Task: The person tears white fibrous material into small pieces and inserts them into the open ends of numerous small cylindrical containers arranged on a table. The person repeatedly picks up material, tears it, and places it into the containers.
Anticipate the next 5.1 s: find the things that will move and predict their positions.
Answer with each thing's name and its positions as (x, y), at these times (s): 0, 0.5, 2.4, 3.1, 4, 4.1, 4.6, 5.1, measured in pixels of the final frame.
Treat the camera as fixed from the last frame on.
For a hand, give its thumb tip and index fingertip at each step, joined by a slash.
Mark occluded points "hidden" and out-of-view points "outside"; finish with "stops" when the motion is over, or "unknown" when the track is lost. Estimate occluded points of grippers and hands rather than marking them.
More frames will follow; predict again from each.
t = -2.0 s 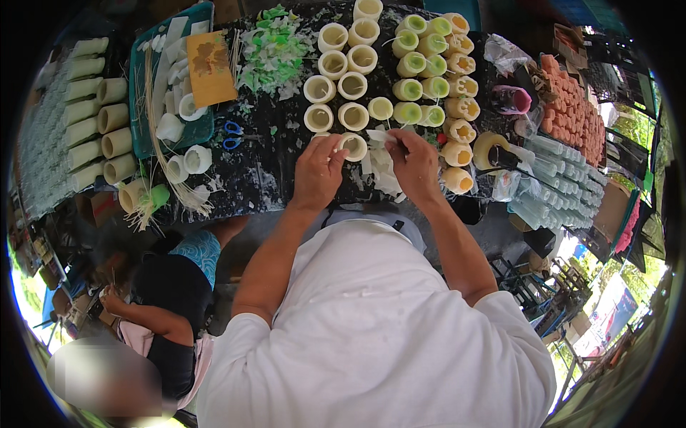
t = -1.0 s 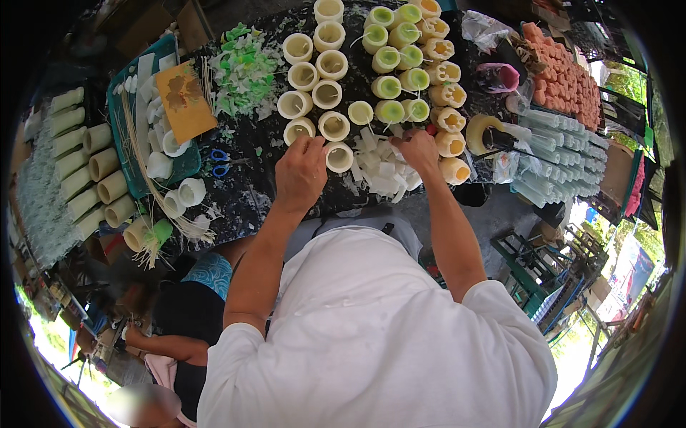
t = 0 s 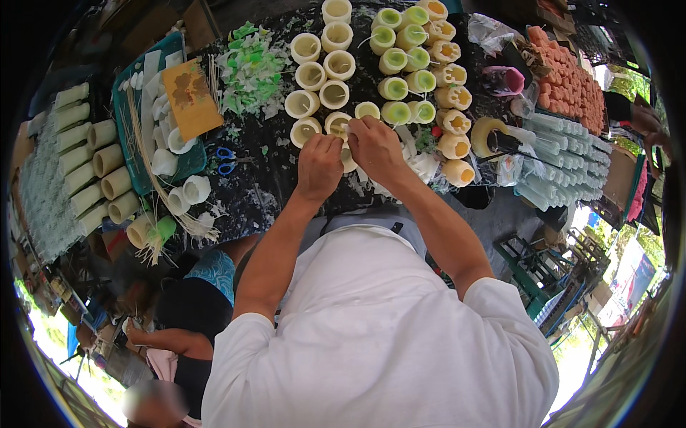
flat white wax strip: hidden hidden hidden hidden (359, 163) (328, 162) hidden hidden
left hand: (336, 149)/(340, 142) (335, 151)/(341, 142) (339, 153)/(340, 149) (339, 159)/(341, 155) (308, 169)/(302, 158) (306, 174)/(305, 168) (315, 170)/(319, 163) (347, 197)/(346, 193)
right hand: (351, 137)/(354, 132) (406, 140)/(410, 138) (371, 145)/(376, 139) (367, 171)/(365, 165) (368, 170)/(367, 158) (337, 168)/(333, 156) (391, 147)/(397, 141) (377, 145)/(375, 140)

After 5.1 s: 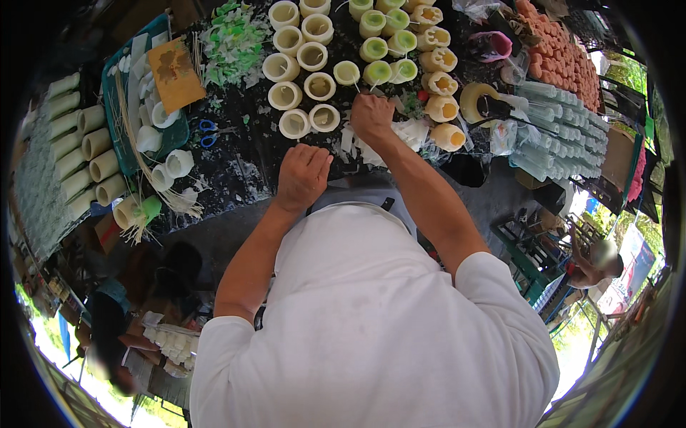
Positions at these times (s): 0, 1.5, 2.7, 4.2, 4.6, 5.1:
small white wax fragment: hidden (301, 131) (302, 125) (316, 107) hidden hidden
left hand: (329, 160)/(327, 155) (291, 118)/(291, 110) (296, 127)/(299, 118) (283, 92)/(282, 86) (284, 110)/(287, 105) (288, 94)/(290, 90)
right hand: (362, 112)/(360, 108) (302, 138)/(304, 131) (311, 144)/(301, 131) (327, 115)/(327, 108) (305, 103)/(305, 95) (400, 106)/(406, 101)

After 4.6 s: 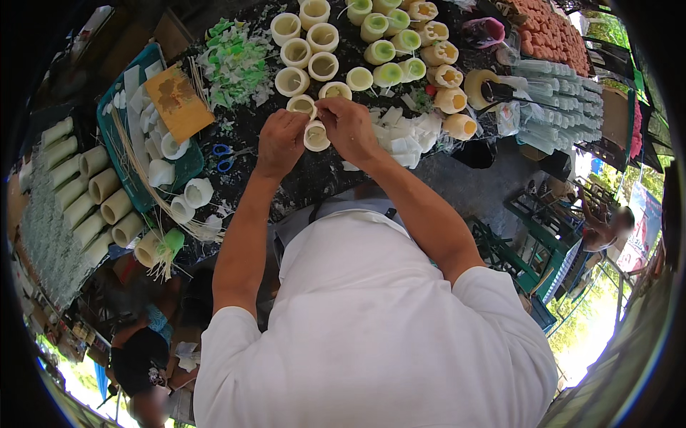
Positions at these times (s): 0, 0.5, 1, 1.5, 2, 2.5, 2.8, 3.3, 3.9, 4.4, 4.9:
small rectangular white wax chip: (350, 166) (350, 166) (350, 166) (350, 166) (350, 165) (310, 109) hidden hidden hidden hidden hidden
short white wax strip: hidden hidden hidden hidden hidden hidden hidden (375, 129) (370, 167) (380, 112) (364, 101)
left hand: (303, 123)/(306, 118) (304, 107)/(305, 103) (296, 103)/(297, 98) (299, 104)/(298, 97) (293, 103)/(294, 96) (297, 102)/(298, 96) (298, 106)/(298, 100) (291, 107)/(290, 100) (362, 171)/(365, 170) (336, 97)/(332, 93) (337, 102)/(333, 100)
right hand: (323, 113)/(322, 106) (408, 102)/(413, 96) (338, 116)/(332, 108) (362, 153)/(361, 147) (357, 171)/(357, 161) (311, 109)/(316, 102) (390, 118)/(390, 112) (379, 134)/(381, 124) (368, 168)/(363, 162) (385, 118)/(384, 107) (372, 106)/(373, 97)

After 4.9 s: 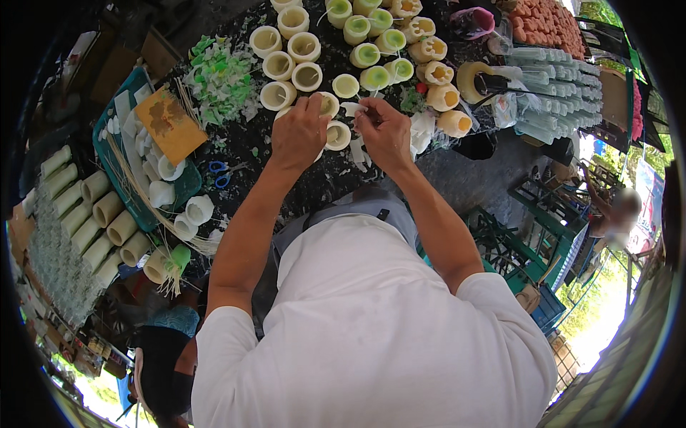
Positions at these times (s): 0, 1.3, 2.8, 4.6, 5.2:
wide white wax strip: hidden hidden hidden (357, 126) (362, 172)
left hand: (324, 112)/(320, 111) (323, 120)/(321, 118) (329, 115)/(328, 110) (359, 166)/(359, 157) (360, 178)/(359, 166)
right hand: (360, 113)/(360, 103) (389, 132)/(389, 127) (400, 127)/(401, 123) (355, 129)/(363, 117) (366, 154)/(361, 155)

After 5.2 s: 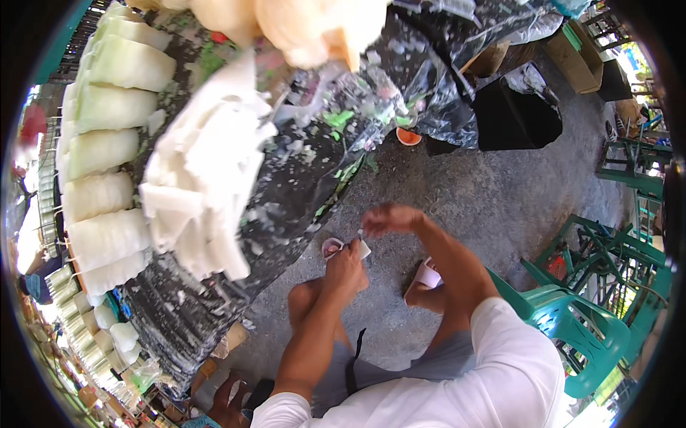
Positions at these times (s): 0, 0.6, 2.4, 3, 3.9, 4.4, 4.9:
wide white wax strip: (363, 249) hidden (84, 346) (77, 298) (125, 356) (145, 350) (129, 350)
white wax chunk: hidden hidden (59, 312) (55, 241) (109, 329) (132, 329) (116, 327)
left hand: (363, 260)/(357, 241) (332, 225)/(323, 209) (96, 385)/(87, 347) (80, 326)/(86, 303) (127, 364)/(131, 348) (140, 348)/(143, 337) (119, 336)/(136, 339)
right hand: (370, 217)/(366, 220) (379, 111)/(383, 114) (72, 332)/(90, 334) (75, 326)/(82, 285) (122, 369)/(124, 352) (134, 343)/(137, 334) (118, 345)/(126, 341)

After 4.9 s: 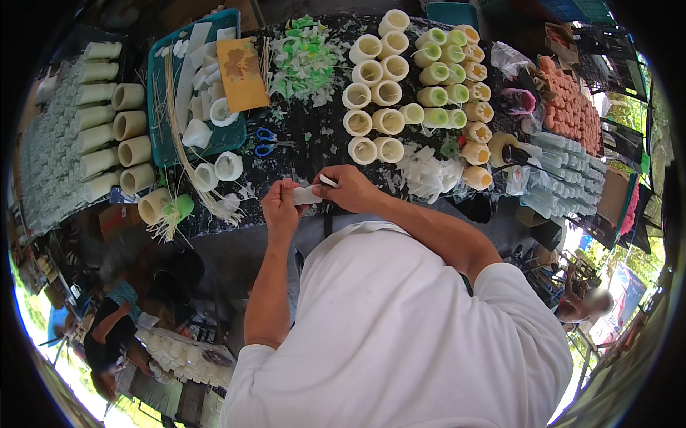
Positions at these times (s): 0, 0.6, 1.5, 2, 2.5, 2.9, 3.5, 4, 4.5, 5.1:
white wax chunk: (328, 181) (451, 150) (410, 114) (388, 98) (381, 100) hidden hidden hidden hidden hidden
oblong white wax piece: hidden hidden hidden hidden hidden hidden hidden (433, 150) (361, 95) hidden
left hand: (288, 180)/(298, 187) (388, 103)/(386, 98) (386, 93)/(388, 92) (386, 89)/(388, 87) (386, 89)/(384, 88) (375, 99)/(377, 91) (396, 164)/(389, 152) (361, 104)/(360, 93) (346, 103)/(350, 98) (352, 96)/(349, 95)
right hand: (315, 191)/(318, 190) (436, 150)/(436, 144) (409, 119)/(410, 112) (386, 102)/(394, 97) (375, 108)/(387, 100) (446, 161)/(451, 157) (425, 175)/(427, 164) (436, 156)/(437, 143) (364, 103)/(365, 92) (435, 178)/(440, 171)

